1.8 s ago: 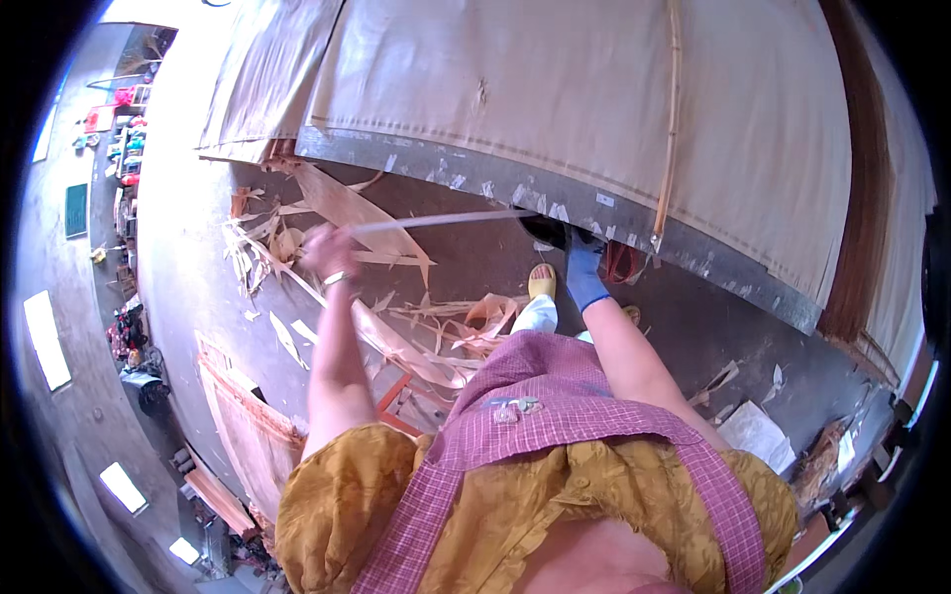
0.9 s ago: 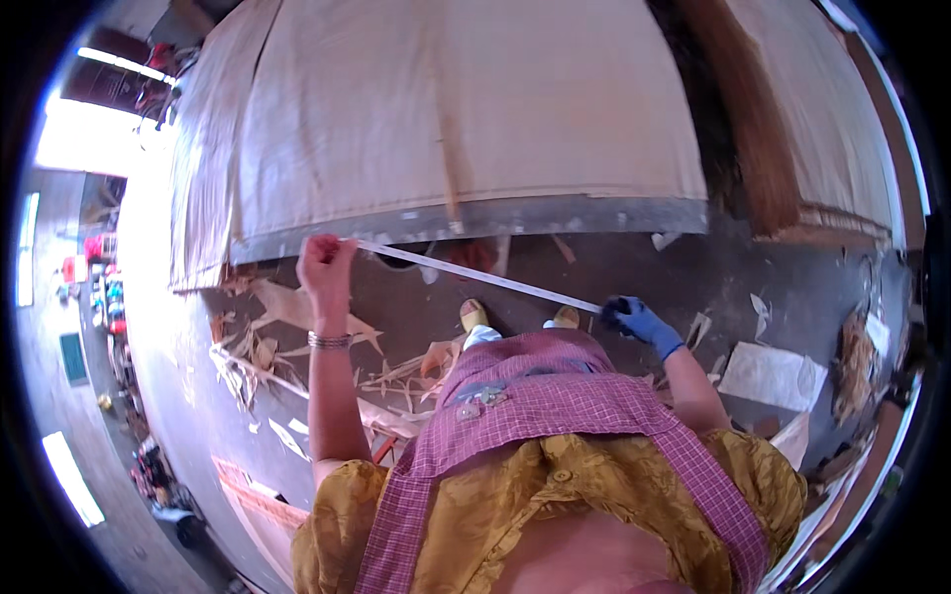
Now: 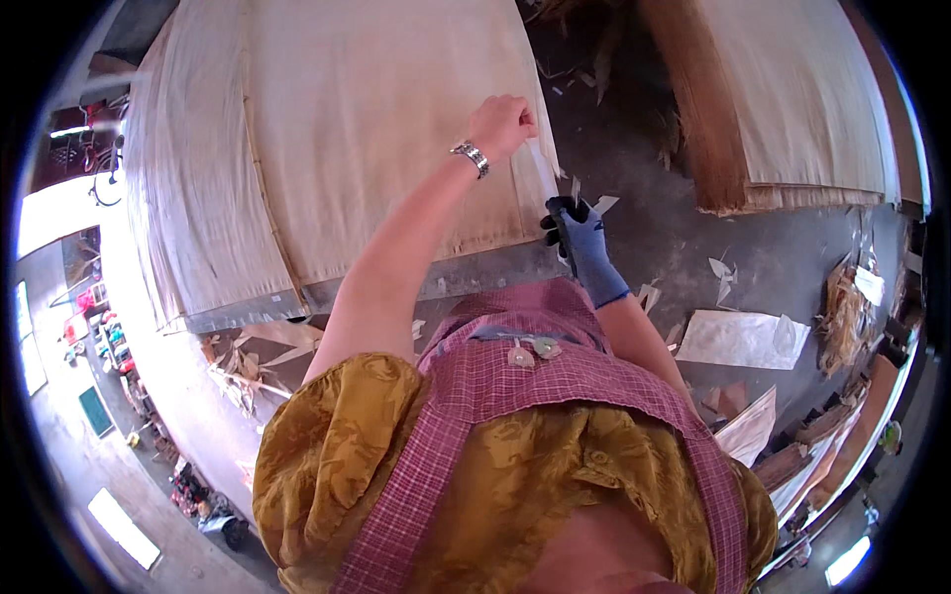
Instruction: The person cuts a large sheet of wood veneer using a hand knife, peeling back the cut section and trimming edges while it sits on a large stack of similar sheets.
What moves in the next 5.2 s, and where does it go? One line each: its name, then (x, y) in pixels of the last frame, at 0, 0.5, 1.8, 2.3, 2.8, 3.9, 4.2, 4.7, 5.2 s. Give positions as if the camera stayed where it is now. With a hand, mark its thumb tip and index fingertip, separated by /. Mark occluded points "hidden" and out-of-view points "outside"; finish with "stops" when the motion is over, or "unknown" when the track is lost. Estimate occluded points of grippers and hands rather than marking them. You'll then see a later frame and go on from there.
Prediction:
black hand knife: (565, 220) (562, 200) (523, 128) (608, 119) (588, 17) outside outside hidden hidden
long white tape strip: (542, 169) (539, 180) (577, 185) (590, 134) (574, 31) hidden hidden outside outside
left hand: (534, 131)/(523, 125) (526, 180)/(533, 156) (530, 172)/(515, 144) (521, 178)/(507, 153) (481, 101)/(466, 92) (410, 4)/(381, 9) outside outside outside
right hand: (555, 202)/(551, 204) (555, 206)/(555, 204) (519, 142)/(524, 146) (604, 129)/(601, 128) (591, 27)/(577, 18) outside outside unknown

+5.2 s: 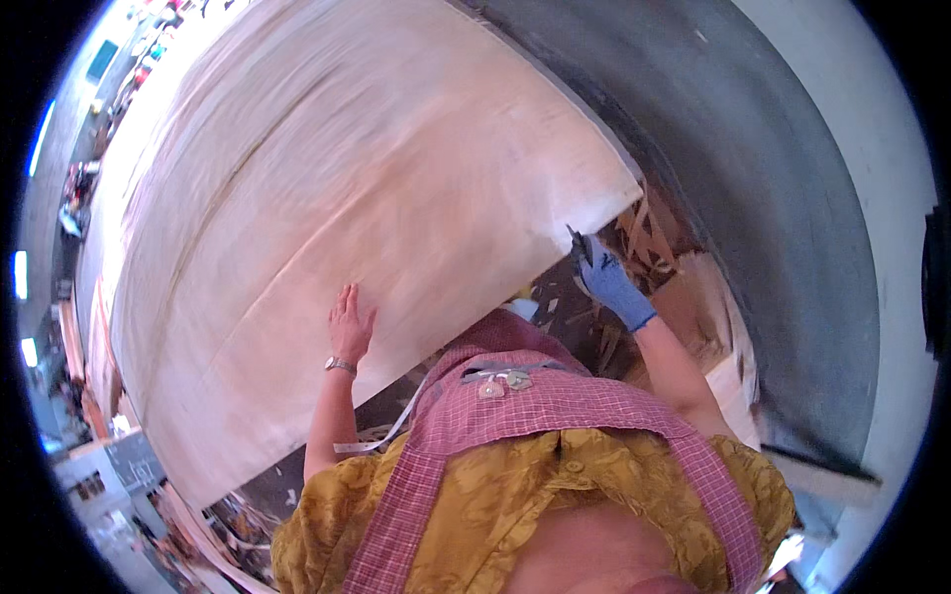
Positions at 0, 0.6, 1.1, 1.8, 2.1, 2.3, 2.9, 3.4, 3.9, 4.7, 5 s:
black hand knife: (580, 245) (546, 155) (589, 141) (596, 152) (589, 139) (581, 128) (588, 135) (580, 151) (582, 153) stops
long white tape strip: (383, 438) (495, 366) (543, 285) hidden hidden hidden hidden hidden hidden hidden hidden
large wood veneer sheet: (357, 223) (357, 223) (357, 223) (357, 223) (425, 190) (429, 181) (433, 170) (419, 183) (417, 189) (410, 203) (409, 212)
left hand: (374, 310)/(353, 284) (469, 223)/(444, 202) (595, 214)/(559, 178) (619, 245)/(579, 199) (615, 244)/(574, 200) (590, 229)/(563, 194) (567, 206)/(567, 183) (587, 231)/(585, 213) (592, 238)/(587, 223) (603, 249)/(595, 234) (605, 255)/(597, 231)
right hand: (577, 257)/(582, 242) (546, 158)/(547, 150) (578, 158)/(584, 134) (591, 168)/(587, 169) (586, 151)/(580, 156) (579, 141)/(573, 149) (579, 149)/(576, 131) (571, 165)/(570, 148) (572, 164)/(567, 150) (576, 166)/(569, 151) (581, 164)/(572, 152)

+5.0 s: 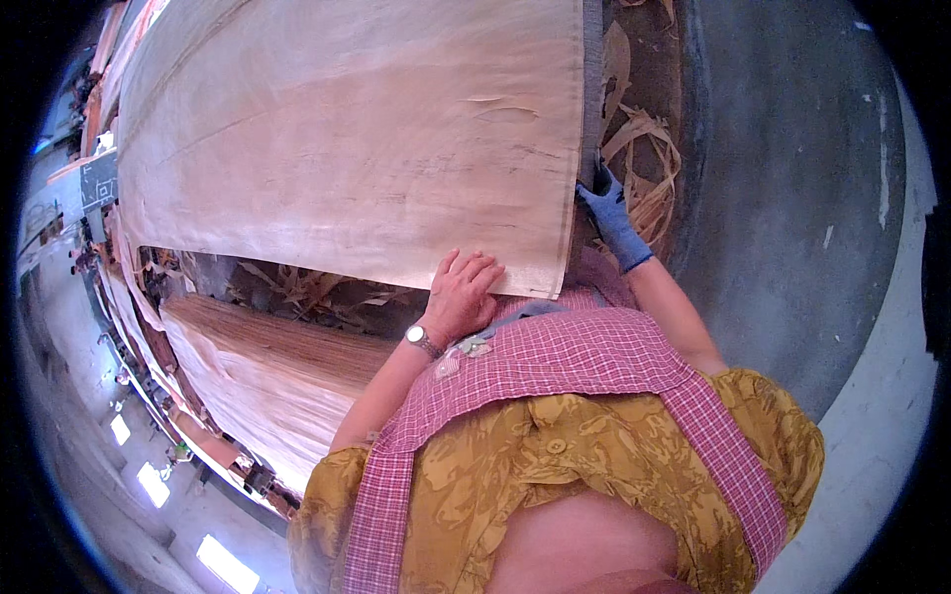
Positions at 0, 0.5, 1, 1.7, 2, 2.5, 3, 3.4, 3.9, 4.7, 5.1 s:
black hand knife: (600, 175) (604, 174) (604, 175) (603, 176) (602, 176) (626, 154) (458, 128) (587, 156) (466, 108) (561, 116) (645, 101)
long white tape strip: hidden hidden hidden hidden hidden (443, 343) (439, 324) (449, 323) (449, 322) (446, 316) (448, 313)
small veneer sliver: hidden hidden hidden hidden hidden hidden hidden hidden (506, 69) (506, 69) (598, 81)
left hand: (487, 294)/(500, 268) (493, 290)/(506, 261) (497, 290)/(506, 259) (497, 290)/(503, 259) (495, 280)/(504, 250) (514, 205)/(503, 164) (433, 136)/(427, 114) (477, 131)/(431, 113) (479, 128)/(415, 99) (473, 128)/(421, 103) (466, 128)/(434, 105)
right hand: (572, 182)/(583, 161) (574, 182)/(583, 163) (573, 184)/(587, 165) (576, 185)/(590, 164) (575, 186)/(588, 166) (617, 160)/(629, 140) (470, 141)/(480, 129) (600, 165)/(598, 152) (475, 108)/(472, 98) (561, 137)/(568, 111) (628, 106)/(627, 95)

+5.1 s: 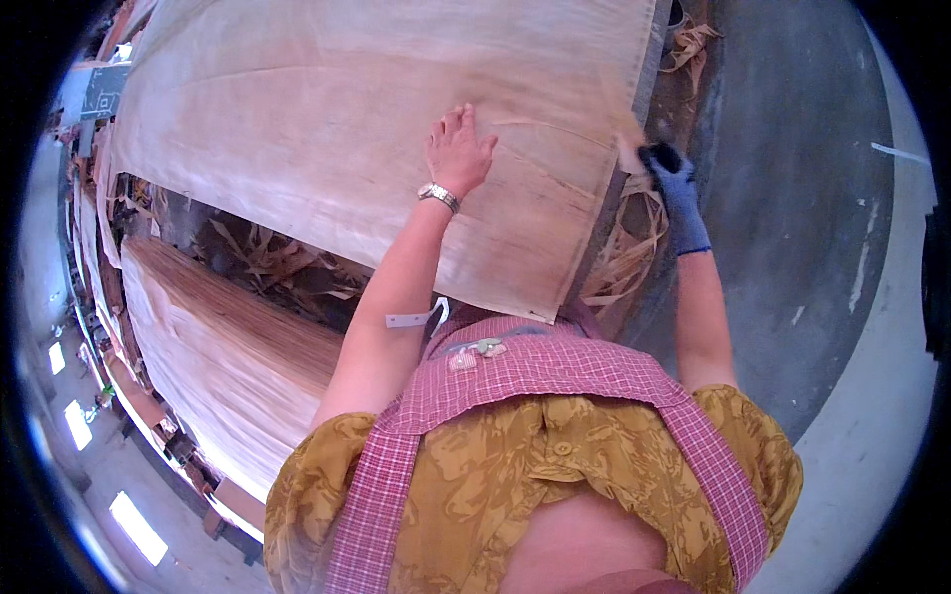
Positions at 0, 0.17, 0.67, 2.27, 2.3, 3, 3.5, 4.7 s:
black hand knife: (661, 154) (665, 162) (440, 230) (612, 168) (619, 172) (617, 188) (566, 178) (412, 205)
long white tape strip: (426, 316) (420, 305) (413, 267) (546, 249) (555, 246) (552, 253) (532, 255) hidden
small veneer sliver: (624, 126) (666, 127) hidden hidden hidden hidden hidden hidden
left hand: (491, 137)/(466, 107) (480, 131)/(465, 112) (480, 112)/(469, 106) (564, 165)/(582, 145) (566, 163)/(583, 144) (544, 203)/(573, 186) (527, 205)/(542, 168) (435, 62)/(429, 45)
right hand: (645, 155)/(646, 145) (658, 164)/(657, 150) (432, 264)/(424, 258) (596, 171)/(600, 177) (599, 175)/(601, 178) (598, 194)/(603, 196) (551, 192)/(568, 190) (401, 242)/(416, 206)

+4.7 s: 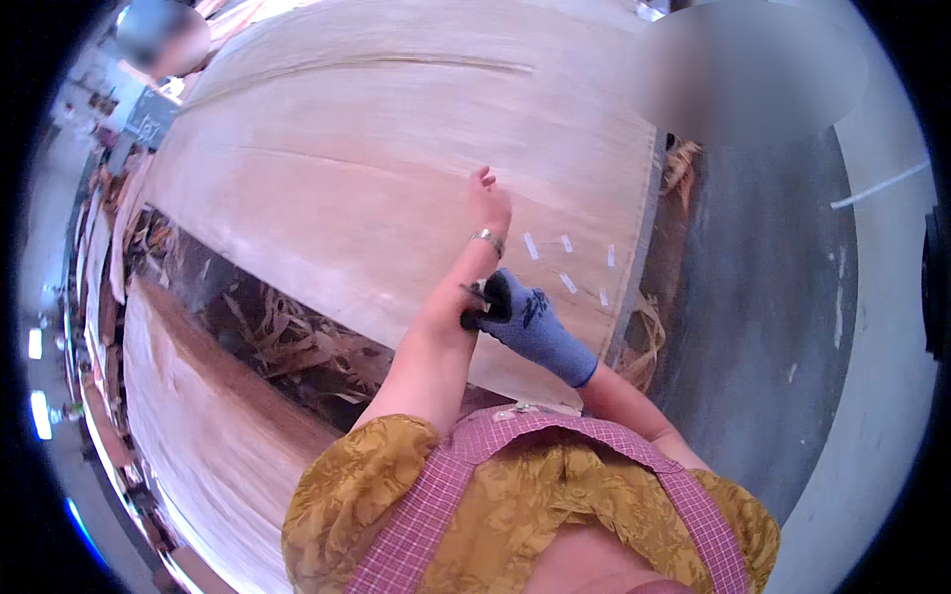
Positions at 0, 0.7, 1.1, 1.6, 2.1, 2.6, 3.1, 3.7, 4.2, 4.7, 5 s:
black hand knife: (487, 296) (530, 344) (524, 419) (560, 356) (553, 375) (513, 401) (349, 338) (237, 279) (191, 250) (179, 224) (176, 210)
long white tape strip: hidden (447, 488) (444, 464) (432, 450) (426, 453) (437, 468) hidden hidden hidden (145, 321) (137, 293)
large wood veneer sheet: (364, 186) (381, 203) (364, 204) (386, 169) (366, 172) (362, 211) (357, 136) stops
left hand: (493, 186)/(489, 171) (437, 355)/(456, 361) (454, 306)/(459, 313) (437, 261)/(442, 265) (414, 246)/(423, 256) (466, 304)/(478, 312) (333, 353)/(360, 344) (190, 298)/(201, 293) (163, 291)/(170, 286) (147, 249)/(152, 245) (148, 233)/(154, 233)
right hand: (476, 324)/(488, 298) (525, 363)/(533, 349) (531, 417)/(520, 398) (564, 360)/(566, 346) (557, 381)/(558, 369) (512, 407)/(510, 388) (375, 391)/(374, 380) (236, 285)/(238, 281) (189, 255)/(193, 251) (178, 229)/(180, 218) (175, 218)/(176, 197)

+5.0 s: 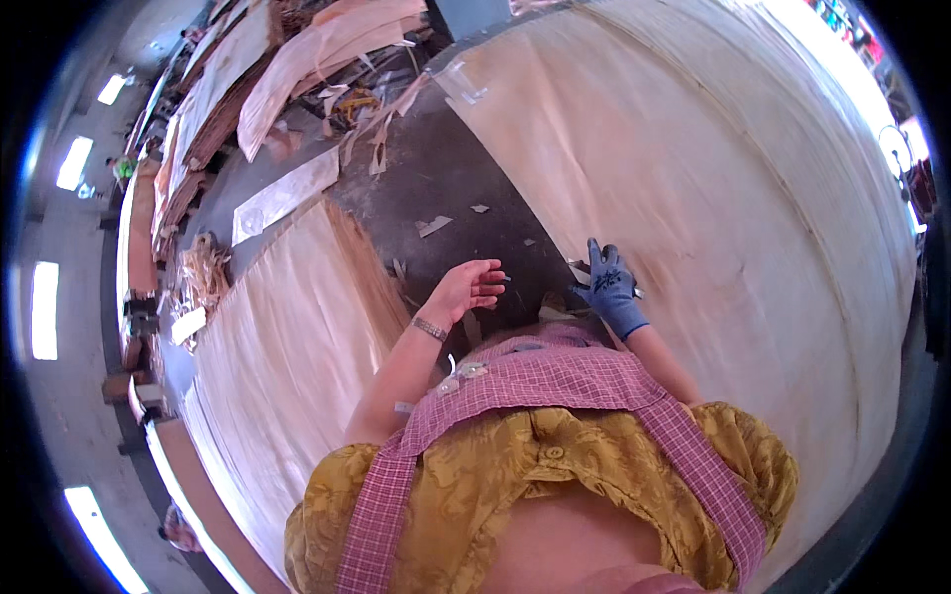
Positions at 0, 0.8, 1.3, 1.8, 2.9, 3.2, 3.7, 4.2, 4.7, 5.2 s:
black hand knife: (585, 270) (570, 266) (564, 197) (543, 117) (566, 27) (559, 24) (589, 3) (598, 64) (604, 132) (605, 199)
long white tape strip: (423, 395) (424, 201) (429, 181) (437, 185) hidden hidden hidden (451, 216) (461, 216) (452, 208)
large wood veneer sheet: (698, 252) (626, 164) (630, 139) (622, 120) (629, 135) (617, 136) (619, 139) (640, 136) (610, 119) (642, 178)
narrower wood veneer sheet: hidden hidden (474, 94) (475, 97) (512, 116) (525, 125) (517, 144) (529, 132) (534, 114) (535, 147)
left hand: (487, 260)/(499, 265) (485, 91)/(488, 101) (484, 72)/(496, 86) (497, 76)/(500, 96) (554, 86)/(540, 101) (559, 92)/(551, 106) (556, 115)/(551, 125) (523, 133)/(523, 143) (528, 127)/(526, 138) (539, 144)/(536, 151)
right hand: (575, 285)/(596, 244) (560, 264)/(598, 244) (556, 195)/(574, 188) (537, 118)/(546, 121) (548, 32)/(560, 46) (541, 25)/(559, 33) (570, 7)/(576, 17) outside outside (599, 201)/(608, 209)

